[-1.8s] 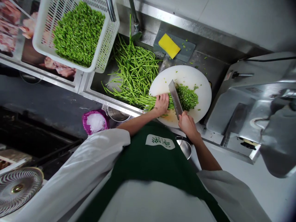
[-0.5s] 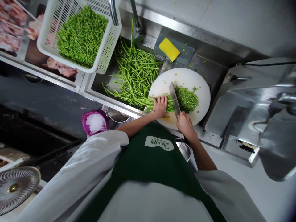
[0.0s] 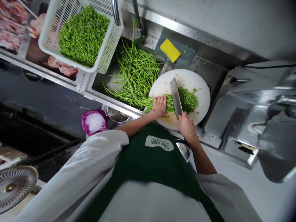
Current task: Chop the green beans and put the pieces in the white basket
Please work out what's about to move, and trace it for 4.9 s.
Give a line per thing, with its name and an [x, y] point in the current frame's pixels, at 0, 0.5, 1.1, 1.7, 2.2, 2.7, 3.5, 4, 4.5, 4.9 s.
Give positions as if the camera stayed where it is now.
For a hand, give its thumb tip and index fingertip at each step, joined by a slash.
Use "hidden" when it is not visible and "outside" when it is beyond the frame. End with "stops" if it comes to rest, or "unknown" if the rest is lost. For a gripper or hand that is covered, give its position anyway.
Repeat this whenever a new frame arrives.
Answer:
steel cleaver: [176, 98] [170, 95] [171, 99] [174, 96] [168, 97] [169, 101] [170, 101] [168, 97] stops
left hand: [167, 113]/[165, 96] [166, 113]/[165, 95] [166, 112]/[163, 97] [168, 115]/[162, 95] [164, 112]/[163, 98] [164, 112]/[162, 98] [164, 113]/[162, 98] [165, 105]/[161, 99] [159, 97]/[159, 96] [161, 102]/[162, 101]
right hand: [180, 116]/[181, 116] [174, 111]/[175, 110] [175, 116]/[176, 115] [178, 114]/[180, 114] [174, 113]/[175, 113] [176, 118]/[177, 118] [175, 118]/[177, 118] [171, 112]/[173, 112] stops

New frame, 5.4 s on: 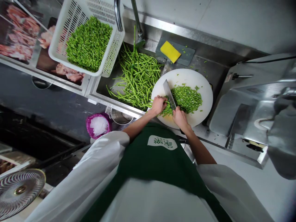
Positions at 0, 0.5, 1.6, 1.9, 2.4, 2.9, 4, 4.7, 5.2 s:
left hand: [164, 103]/[166, 101] [162, 96]/[163, 94] [166, 105]/[165, 98] [165, 104]/[165, 102] [166, 103]/[166, 100] [168, 116]/[167, 102] [170, 107]/[167, 98] [165, 97]/[165, 98] [167, 100]/[167, 100]
right hand: [174, 111]/[175, 110] [174, 111]/[175, 110] [175, 113]/[176, 112] [176, 118]/[178, 118] [173, 113]/[174, 113] [173, 113]/[174, 113] [175, 113]/[177, 113] [176, 112]/[178, 112] [174, 116]/[175, 115]

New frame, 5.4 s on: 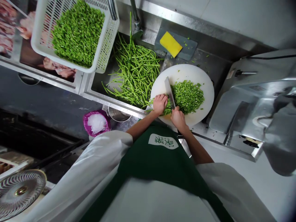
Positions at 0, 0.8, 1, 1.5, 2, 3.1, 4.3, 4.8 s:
steel cleaver: [170, 94] [170, 94] [171, 94] [172, 97] [175, 97] [180, 97] [170, 100] [176, 100]
left hand: [168, 98]/[168, 98] [166, 98]/[167, 98] [169, 104]/[166, 92] [173, 109]/[168, 95] [166, 106]/[161, 94] [162, 98]/[161, 98] [169, 108]/[164, 95] [172, 108]/[168, 93]
right hand: [174, 111]/[175, 110] [173, 111]/[174, 111] [174, 110]/[175, 110] [176, 116]/[177, 113] [179, 115]/[181, 114] [183, 116]/[184, 116] [176, 116]/[176, 115] [180, 117]/[181, 117]

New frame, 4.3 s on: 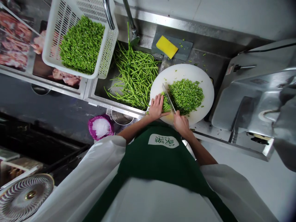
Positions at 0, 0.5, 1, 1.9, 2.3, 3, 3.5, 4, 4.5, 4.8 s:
steel cleaver: [169, 99] [175, 99] [170, 94] [170, 91] [166, 91] [170, 94] [169, 95] [166, 93] stops
left hand: [169, 108]/[163, 95] [171, 107]/[166, 94] [170, 105]/[167, 96] [165, 104]/[161, 94] [165, 105]/[162, 95] [167, 107]/[165, 97] [164, 110]/[164, 104] [164, 109]/[164, 105] [163, 110]/[163, 106] [162, 110]/[162, 106]
right hand: [176, 116]/[177, 114] [180, 116]/[181, 116] [175, 112]/[177, 111] [174, 109]/[176, 109] [170, 108]/[172, 107] [174, 108]/[176, 108] [174, 110]/[175, 109] [172, 109]/[174, 108] stops

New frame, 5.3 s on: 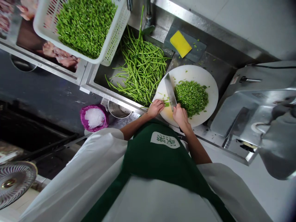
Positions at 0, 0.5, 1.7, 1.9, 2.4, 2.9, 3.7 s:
steel cleaver: [170, 92] [174, 93] [169, 92] [168, 91] [166, 94] [163, 93] [171, 97]
left hand: [165, 107]/[166, 106] [169, 106]/[168, 106] [166, 106]/[167, 105] [164, 105]/[164, 104] [162, 105]/[162, 105] [161, 106]/[162, 107] [153, 97]/[155, 96]
right hand: [174, 108]/[176, 107] [177, 109]/[178, 109] [173, 109]/[174, 108] [172, 109]/[174, 108] [170, 110]/[171, 109] [168, 111]/[169, 109] [179, 116]/[181, 115]

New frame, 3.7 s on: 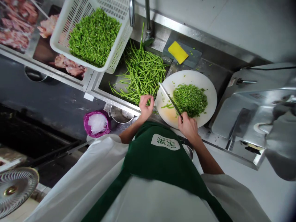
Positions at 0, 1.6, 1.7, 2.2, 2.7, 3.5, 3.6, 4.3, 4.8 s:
steel cleaver: [171, 100] hidden [200, 120] [190, 123] [189, 124] [108, 53] [132, 69] [207, 115] [207, 97]
pile of chopped green beans: [190, 100] [197, 102] [196, 102] [200, 102] [202, 102] [163, 91] [163, 91] [194, 98] [197, 98]
left hand: [154, 100]/[155, 99] [191, 117]/[186, 102] [193, 119]/[188, 104] [195, 120]/[194, 110] [196, 122]/[200, 112] [90, 37]/[88, 34] [84, 34]/[89, 36] [183, 88]/[182, 80] [192, 90]/[191, 83]

